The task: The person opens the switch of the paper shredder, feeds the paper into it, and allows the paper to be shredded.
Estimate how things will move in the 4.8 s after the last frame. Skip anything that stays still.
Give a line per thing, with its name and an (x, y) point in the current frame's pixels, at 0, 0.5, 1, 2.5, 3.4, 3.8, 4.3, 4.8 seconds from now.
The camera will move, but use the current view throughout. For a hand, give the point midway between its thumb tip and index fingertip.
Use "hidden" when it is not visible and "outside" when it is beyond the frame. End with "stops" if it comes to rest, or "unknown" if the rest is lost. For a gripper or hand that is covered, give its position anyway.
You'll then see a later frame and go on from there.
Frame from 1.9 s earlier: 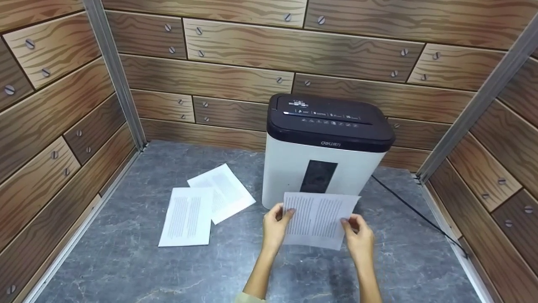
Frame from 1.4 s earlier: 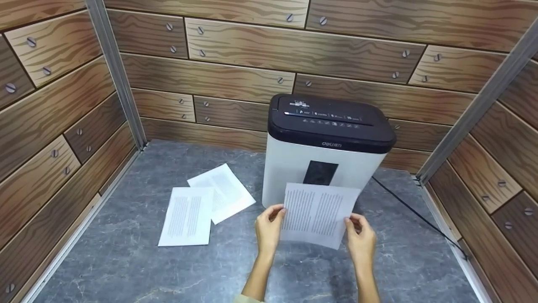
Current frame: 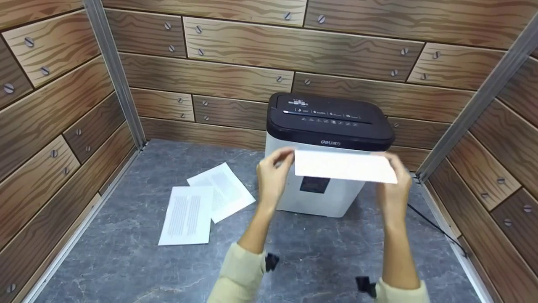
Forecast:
printed white paper sheet: (343, 167) (352, 124) (362, 122) (341, 124) (335, 115) (335, 115) (335, 115) hidden
left hand: (302, 156) (308, 118) (314, 113) (311, 122) (305, 136) (305, 136) unknown
right hand: (379, 163) (386, 119) (392, 113) (371, 127) (380, 142) stops

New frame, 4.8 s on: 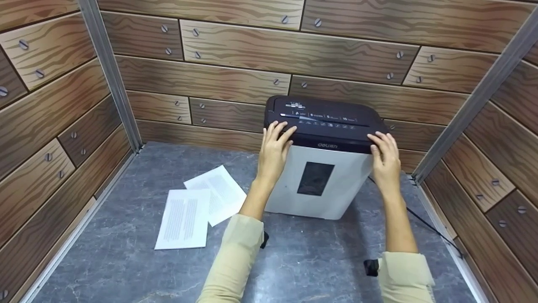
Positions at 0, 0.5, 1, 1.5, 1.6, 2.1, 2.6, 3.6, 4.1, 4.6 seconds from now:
printed white paper sheet: (183, 219) (183, 219) (183, 219) (183, 219) (183, 219) (183, 219) (183, 219) hidden hidden (232, 236)
right hand: (375, 146) (375, 146) (375, 146) (375, 146) (375, 146) (375, 147) (370, 150) (261, 223) (259, 241) (268, 254)

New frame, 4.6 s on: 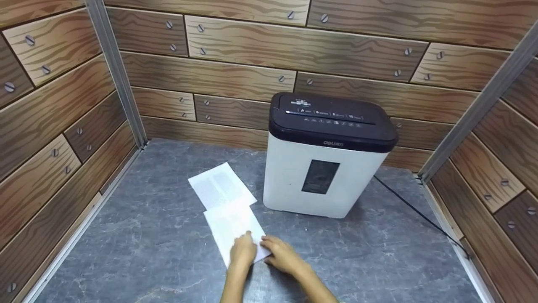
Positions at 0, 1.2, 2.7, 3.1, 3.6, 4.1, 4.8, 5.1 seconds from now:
printed white paper sheet: (236, 233) (289, 252) (313, 214) (321, 201) (356, 162) (374, 124) (363, 125) (359, 124)
left hand: (261, 239) (266, 234) (292, 208) (298, 192) (311, 152) (324, 116) (319, 120) (317, 120)
right hand: (271, 251) (316, 253) (344, 218) (355, 202) (381, 162) (395, 118) (382, 121) (377, 123)

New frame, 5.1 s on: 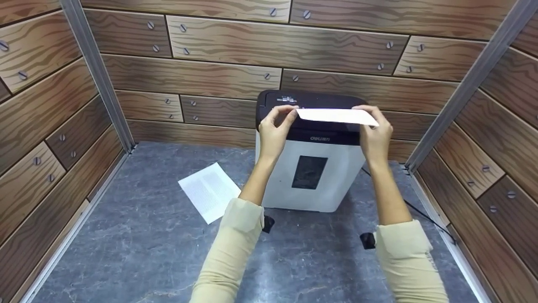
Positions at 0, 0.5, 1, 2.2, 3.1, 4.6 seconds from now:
printed white paper sheet: (336, 117) (324, 117) (318, 117) (318, 117) hidden hidden
left hand: (302, 116) (300, 121) (295, 128) (293, 134) stops
right hand: (361, 116) (354, 125) (360, 128) (363, 138) stops

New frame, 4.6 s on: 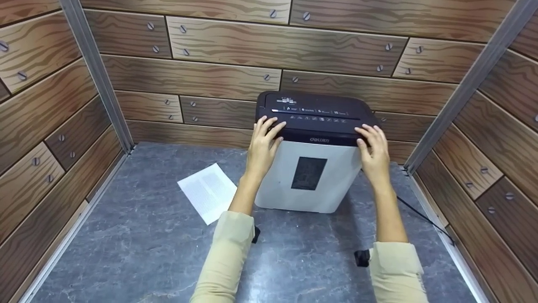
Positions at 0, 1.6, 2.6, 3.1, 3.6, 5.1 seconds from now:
printed white paper sheet: (210, 193) (210, 193) (218, 201) (253, 232) (263, 243) (300, 203)
left hand: (292, 136) (287, 140) (249, 229) unknown
right hand: (363, 140) (362, 141) (297, 222) (288, 236) (293, 243) (328, 204)

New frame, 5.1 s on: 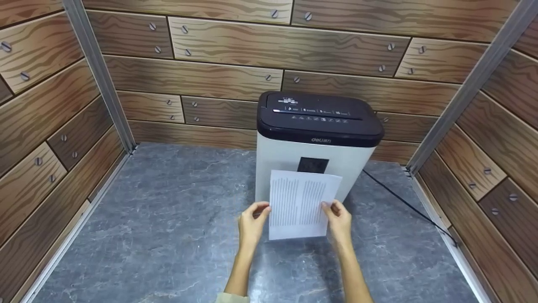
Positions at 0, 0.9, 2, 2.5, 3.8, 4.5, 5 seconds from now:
printed white paper sheet: (301, 204) (301, 212) (326, 153) (355, 104) (324, 120) (319, 116) (319, 116)
left hand: (277, 207) (279, 207) (292, 166) (302, 117) (294, 117) (291, 123) (290, 129)
right hand: (330, 205) (337, 207) (358, 169) (380, 114) (357, 121) (367, 124) (365, 134)

